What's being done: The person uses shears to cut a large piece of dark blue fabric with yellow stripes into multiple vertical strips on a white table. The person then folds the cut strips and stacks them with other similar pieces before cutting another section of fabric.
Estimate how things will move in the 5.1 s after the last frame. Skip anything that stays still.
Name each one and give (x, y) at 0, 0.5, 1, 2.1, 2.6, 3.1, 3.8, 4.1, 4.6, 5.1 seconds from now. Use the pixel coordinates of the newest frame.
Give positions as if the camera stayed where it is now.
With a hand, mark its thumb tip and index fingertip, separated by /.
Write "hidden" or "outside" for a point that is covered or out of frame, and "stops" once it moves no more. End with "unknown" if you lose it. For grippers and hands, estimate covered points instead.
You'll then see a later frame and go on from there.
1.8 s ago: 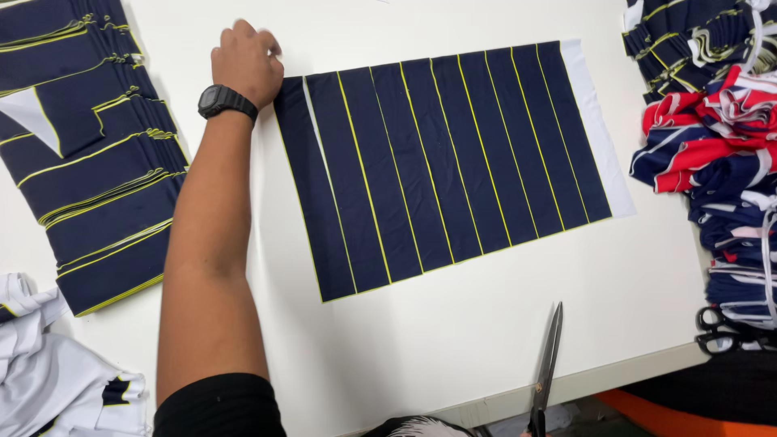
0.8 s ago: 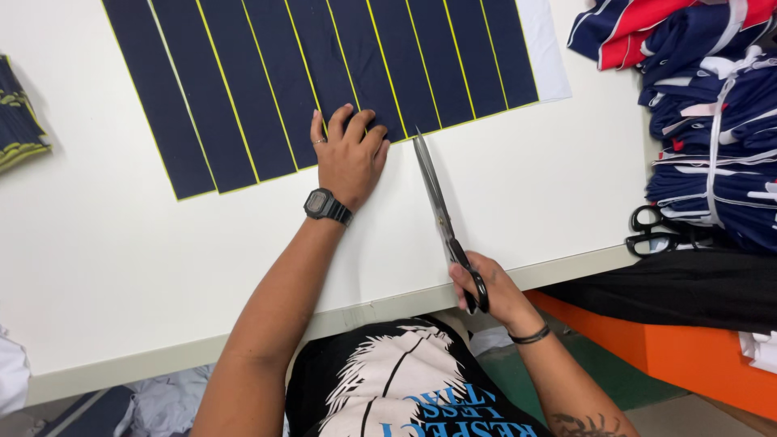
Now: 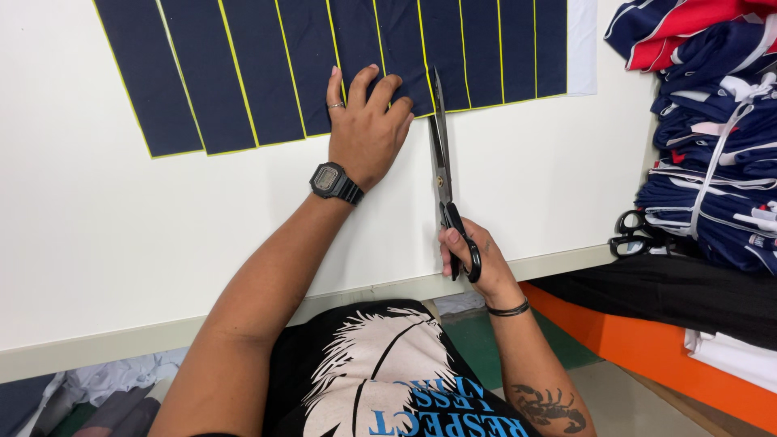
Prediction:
large black-handled shears: (443, 188) (442, 185) (442, 161) (437, 126) (439, 99) (437, 85) (423, 64) (422, 40) (419, 18) outside
left hand: (410, 116)/(405, 106) (412, 114)/(407, 106) (412, 115)/(408, 105) (415, 100)/(405, 93) (409, 68)/(399, 41) (410, 64)/(398, 38) (407, 22)/outside (396, 1)/outside outside outside
right hand: (449, 228)/(440, 242) (444, 224)/(443, 243) (449, 199)/(441, 220) (448, 162)/(438, 190) (452, 133)/(438, 166) (448, 116)/(439, 153) (438, 93)/(428, 133) (436, 66)/(427, 113) (432, 40)/(426, 87) (417, 25)/(421, 71)

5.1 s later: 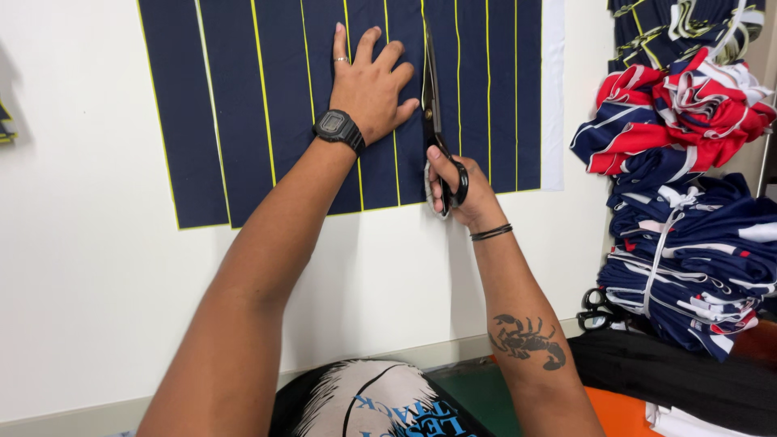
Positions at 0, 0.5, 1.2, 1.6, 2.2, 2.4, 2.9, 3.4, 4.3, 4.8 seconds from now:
large black-handled shears: (431, 119) (435, 94) (432, 64) (430, 45) (427, 31) (437, 42) (487, 296) (469, 254) (472, 236) (470, 218)
left hand: (413, 104)/(406, 76) (414, 57)/(404, 27) (412, 50)/(404, 18) (411, 52)/(403, 18) (410, 53)/(403, 17) (411, 53)/(404, 17) (445, 122)/(441, 108) (439, 182)/(437, 171) stops
right hand: (435, 144)/(433, 178) (447, 117)/(435, 156) (440, 84)/(434, 126) (444, 60)/(434, 106) (434, 47)/(430, 89) (451, 74)/(437, 111) (491, 332)/(473, 341) (476, 290)/(462, 305) (480, 269)/(465, 288) (482, 253)/(463, 274)

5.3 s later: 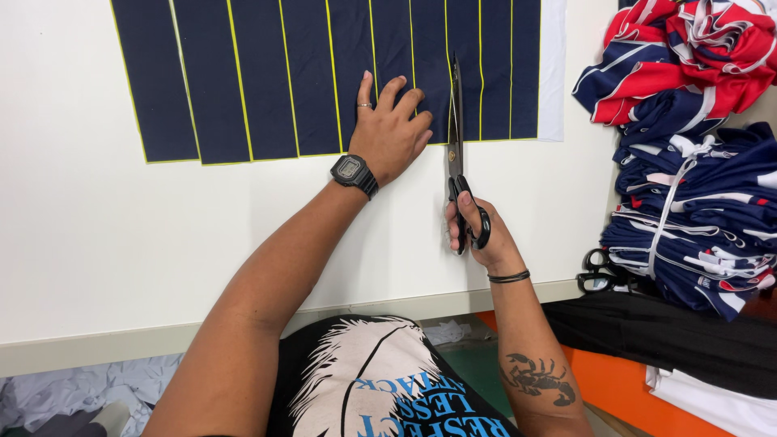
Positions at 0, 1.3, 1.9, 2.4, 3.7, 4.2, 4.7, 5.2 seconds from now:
large black-handled shears: (455, 158) (454, 112) (441, 104) (439, 78) (437, 31) (436, 3) outside outside
left hand: (427, 136)/(425, 121) (426, 133)/(424, 120) (426, 74)/(419, 55) (418, 55)/(411, 27) (418, 49)/(413, 20) (416, 43)/(411, 13) outside outside
right hand: (465, 191)/(450, 218) (470, 136)/(450, 171) (455, 129)/(439, 165) (450, 106)/(439, 142) (443, 54)/(439, 96) (449, 21)/(437, 69) (440, 17)/(425, 68) outside/(425, 50)

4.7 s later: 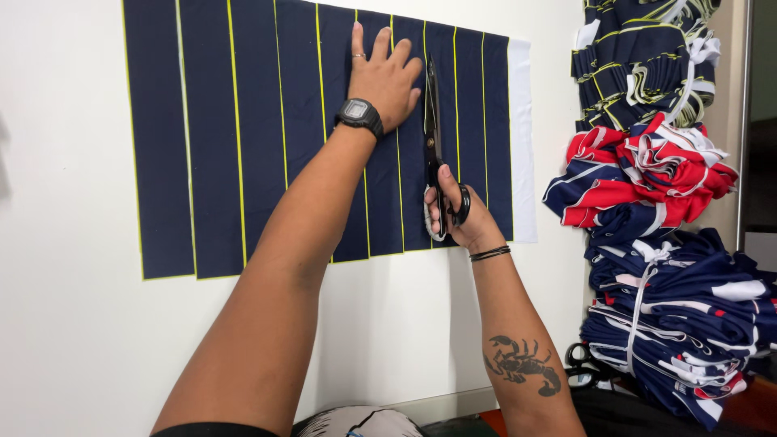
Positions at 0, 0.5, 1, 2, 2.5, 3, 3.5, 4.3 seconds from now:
large black-handled shears: (433, 146) (432, 128) (432, 113) (440, 111) (495, 344) (465, 314) (468, 310) (468, 304)
left hand: (418, 92)/(414, 67) (413, 95)/(409, 69) (414, 95)/(410, 69) (417, 92)/(412, 66) (448, 164)/(446, 154) (438, 235)/(438, 229) stops
right hand: (445, 163)/(430, 200) (444, 145)/(430, 182) (446, 130)/(433, 169) (451, 144)/(437, 175) (499, 380)/(481, 387) (477, 355)/(461, 365) (481, 353)/(462, 358) (476, 341)/(460, 355)

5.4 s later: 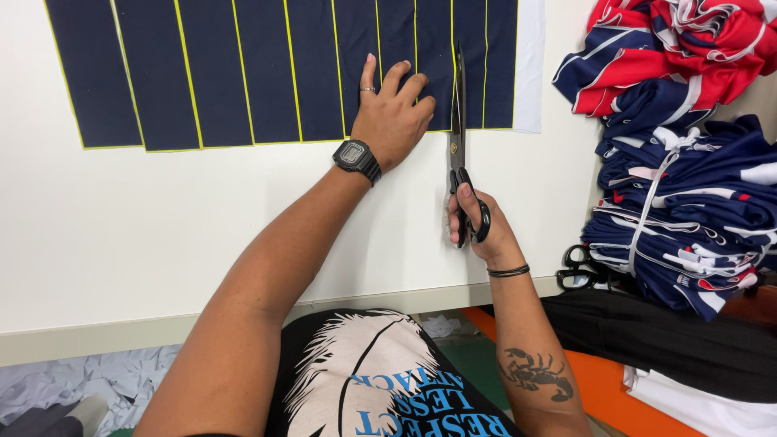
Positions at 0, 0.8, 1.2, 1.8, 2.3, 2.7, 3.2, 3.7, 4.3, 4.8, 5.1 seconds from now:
large black-handled shears: (458, 151) (455, 149) (454, 130) (447, 116) (445, 98) (445, 74) (448, 70) (449, 46) (445, 37) (446, 9) outside
left hand: (427, 115)/(427, 107) (427, 114)/(425, 109) (424, 116)/(423, 109) (427, 82)/(419, 53) (426, 73)/(418, 43) (426, 75)/(418, 43) (426, 74)/(418, 43) (425, 72)/(418, 42) (424, 66)/(415, 36) outside outside
right hand: (466, 183)/(451, 210) (457, 180)/(452, 207) (462, 158)/(450, 188) (455, 143)/(441, 175) (445, 128)/(442, 159) (456, 98)/(441, 136) (451, 95)/(444, 132) (460, 68)/(442, 114) (457, 55)/(445, 102) (458, 28)/(442, 79) (453, 21)/(442, 72)

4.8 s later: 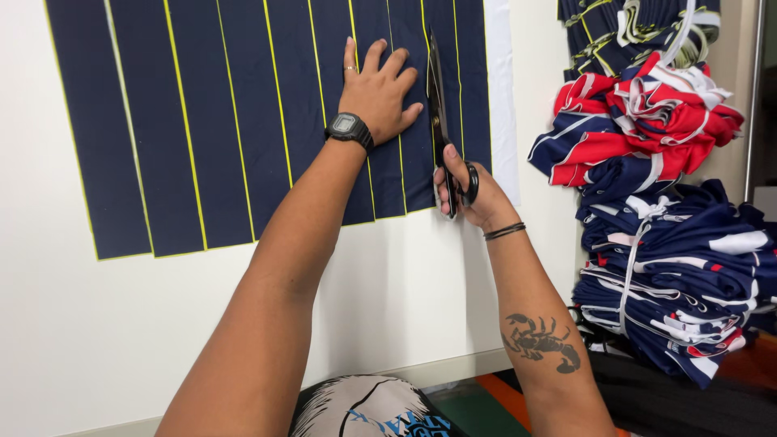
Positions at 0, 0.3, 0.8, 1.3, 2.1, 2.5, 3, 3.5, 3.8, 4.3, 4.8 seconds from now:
large black-handled shears: (438, 125) (437, 115) (432, 104) (430, 98) (428, 72) (430, 67) (425, 59) (430, 50) (427, 42) (472, 139) (475, 331)
left hand: (417, 108)/(410, 77) (417, 106)/(411, 74) (415, 110)/(409, 76) (415, 110)/(407, 77) (406, 50)/(401, 19) (409, 49)/(403, 18) (407, 52)/(400, 21) (408, 47)/(403, 12) (407, 50)/(402, 17) (408, 48)/(403, 14) (427, 235)/(426, 204)
right hand: (451, 144)/(439, 182) (446, 137)/(438, 175) (446, 120)/(434, 161) (434, 118)/(435, 154) (440, 88)/(431, 132) (442, 84)/(434, 128) (431, 81)/(432, 118) (438, 66)/(433, 111) (441, 53)/(431, 101) (469, 199)/(457, 206) (477, 377)/(467, 381)

